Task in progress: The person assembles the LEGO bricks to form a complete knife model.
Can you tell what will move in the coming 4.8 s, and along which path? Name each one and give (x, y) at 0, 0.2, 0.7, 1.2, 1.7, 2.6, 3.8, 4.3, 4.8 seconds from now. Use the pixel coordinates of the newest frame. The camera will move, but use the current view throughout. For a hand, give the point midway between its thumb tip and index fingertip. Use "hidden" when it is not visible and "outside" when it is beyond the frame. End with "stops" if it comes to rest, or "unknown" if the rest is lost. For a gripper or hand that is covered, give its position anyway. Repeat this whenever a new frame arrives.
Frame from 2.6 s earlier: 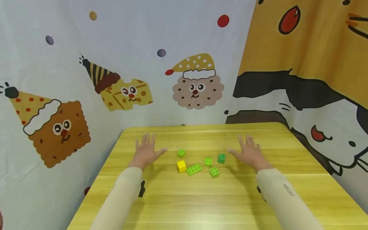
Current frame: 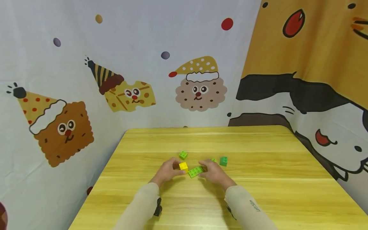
yellow square brick: (183, 167) (184, 167) (183, 167) (184, 168) (190, 169) (200, 170) stops
long lime green brick: (195, 172) (196, 172) (196, 172) (199, 169) (201, 163) (203, 163) (199, 165) stops
left hand: (185, 169) (185, 170) (184, 169) (185, 169) (190, 170) (201, 170) (198, 165) stops
right hand: (200, 170) (200, 171) (200, 172) (203, 170) (206, 164) (207, 164) (203, 168) stops

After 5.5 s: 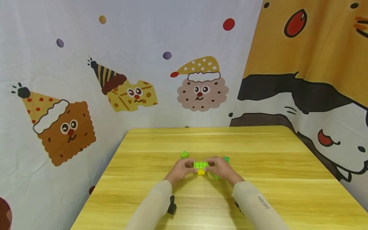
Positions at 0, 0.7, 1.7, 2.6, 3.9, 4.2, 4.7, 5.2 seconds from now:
small lime green square brick: (216, 177) (216, 177) (218, 174) (218, 174) (208, 161) (207, 161) (203, 162) (202, 162)
right hand: (205, 168) (214, 158) (221, 172) (219, 175) (209, 163) (207, 163) (204, 163) (203, 164)

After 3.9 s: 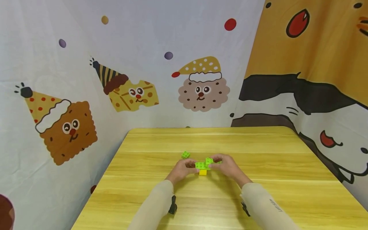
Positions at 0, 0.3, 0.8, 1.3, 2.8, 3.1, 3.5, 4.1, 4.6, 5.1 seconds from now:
right hand: (210, 163) (208, 163) (204, 164) (203, 164) (208, 160) (213, 159) (219, 160) (223, 158) (220, 160) (218, 162)

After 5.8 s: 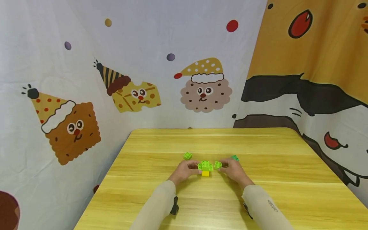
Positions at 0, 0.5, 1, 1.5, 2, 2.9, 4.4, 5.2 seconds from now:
small lime green square brick: (218, 165) (217, 164) (217, 161) (215, 158) (212, 157) (206, 159) stops
right hand: (220, 167) (220, 165) (219, 162) (218, 159) (214, 157) (208, 160) stops

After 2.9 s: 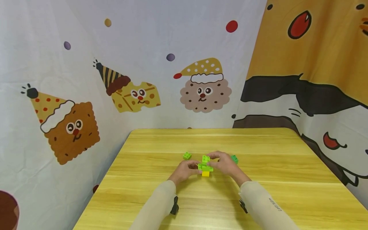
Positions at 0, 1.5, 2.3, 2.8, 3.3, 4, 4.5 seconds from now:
right hand: (207, 160) (206, 162) (206, 163) (206, 162) (208, 161) (213, 166) (212, 168)

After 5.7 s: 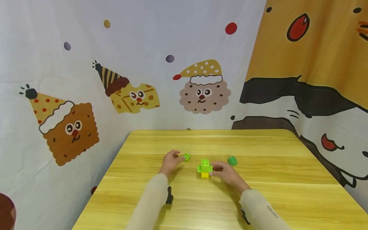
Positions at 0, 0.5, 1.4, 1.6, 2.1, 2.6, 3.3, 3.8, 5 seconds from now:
small lime green square brick: (187, 157) (187, 156) (186, 156) (186, 156) (185, 156) (185, 155) (190, 152) (192, 151) (202, 155)
left hand: (183, 156) (186, 157) (187, 159) (187, 159) (185, 159) (186, 157) (191, 155) (193, 154) (202, 157)

